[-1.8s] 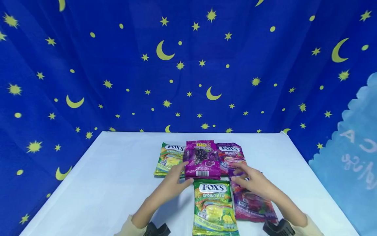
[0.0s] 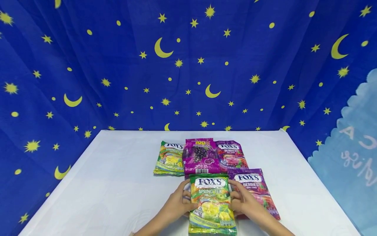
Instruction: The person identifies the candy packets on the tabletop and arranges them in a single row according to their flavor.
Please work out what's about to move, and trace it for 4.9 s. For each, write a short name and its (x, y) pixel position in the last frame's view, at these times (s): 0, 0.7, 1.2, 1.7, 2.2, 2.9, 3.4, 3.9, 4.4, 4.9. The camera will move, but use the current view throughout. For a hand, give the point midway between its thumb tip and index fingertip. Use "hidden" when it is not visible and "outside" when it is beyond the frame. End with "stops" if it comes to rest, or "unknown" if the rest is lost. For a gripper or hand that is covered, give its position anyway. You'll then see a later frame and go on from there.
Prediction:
green Fox's Spring Tea candy packet: (211, 203) (196, 184) (184, 172) (175, 165) (161, 157) (141, 156) (137, 157) stops
left hand: (193, 192) (179, 173) (167, 165) (158, 159) (144, 151) (123, 150) (120, 153) (119, 155) (118, 156) (134, 146)
right hand: (226, 192) (211, 175) (199, 166) (188, 159) (175, 152) (155, 154) (148, 158) (144, 161) (145, 158) (159, 152)

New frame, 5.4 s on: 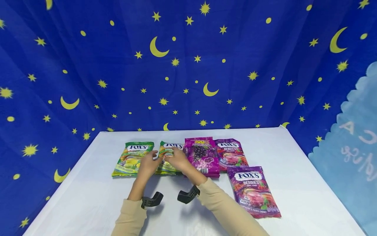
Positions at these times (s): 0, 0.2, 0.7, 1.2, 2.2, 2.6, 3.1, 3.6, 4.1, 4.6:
green Fox's Spring Tea candy packet: (169, 158) (169, 158) (169, 158) (169, 158) (166, 159) (166, 155) (168, 150) (181, 150) (185, 152) (184, 152)
left hand: (157, 155) (158, 156) (157, 157) (156, 158) (151, 158) (151, 154) (153, 147) (166, 148) stops
right hand: (166, 153) (167, 153) (172, 158) (173, 162) (175, 155) (175, 149) (180, 143) (193, 144) (197, 146) (197, 147)

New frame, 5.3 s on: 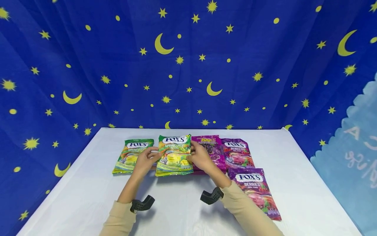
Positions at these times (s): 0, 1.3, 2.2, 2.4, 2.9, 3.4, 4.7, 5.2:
green Fox's Spring Tea candy packet: (174, 155) (161, 155) (162, 155) (162, 155) (159, 155) stops
left hand: (159, 152) (147, 153) (146, 153) (149, 151) (173, 148) (186, 151) (189, 150) (189, 150)
right hand: (186, 150) (174, 153) (174, 150) (176, 147) (193, 143) (218, 146) (218, 154) (217, 155)

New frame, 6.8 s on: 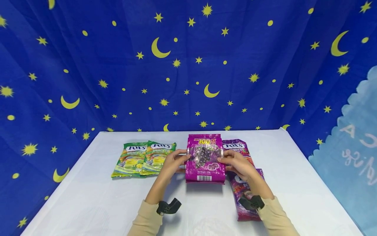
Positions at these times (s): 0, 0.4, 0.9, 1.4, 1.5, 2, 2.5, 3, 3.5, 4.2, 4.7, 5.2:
magenta grape gummy packet: (204, 158) (205, 158) (204, 159) (204, 159) (204, 159) (197, 159) (189, 156) stops
left hand: (188, 154) (187, 154) (188, 154) (187, 154) (187, 154) (181, 154) (175, 153) (171, 152) (171, 152) (172, 151) (190, 145) (218, 156)
right hand: (219, 158) (219, 159) (219, 159) (218, 160) (217, 159) (208, 157) (199, 156) (196, 153) (197, 154) (199, 154) (209, 151) (234, 149)

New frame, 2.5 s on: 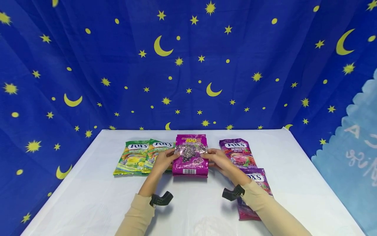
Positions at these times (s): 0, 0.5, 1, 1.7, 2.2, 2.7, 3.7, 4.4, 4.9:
left hand: (176, 152) (173, 151) (173, 151) (173, 150) (192, 143) (220, 155) (225, 156) (223, 155) (223, 151)
right hand: (201, 155) (197, 152) (198, 153) (201, 153) (210, 150) (236, 148) (250, 154) (248, 153) (248, 150)

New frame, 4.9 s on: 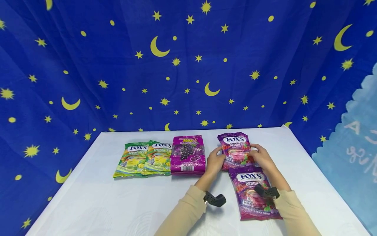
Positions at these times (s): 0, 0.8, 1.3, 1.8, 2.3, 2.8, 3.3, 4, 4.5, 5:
purple Fox's Berries candy packet: (236, 150) (234, 148) (225, 151) (219, 153) (218, 153) (217, 154) (218, 154) (219, 154) (224, 154) (224, 153)
left hand: (223, 151) (218, 147) (209, 151) (202, 153) (200, 153) (199, 154) (199, 154) (202, 155) (208, 153) (209, 153)
right hand: (248, 149) (245, 145) (237, 149) (232, 150) stops

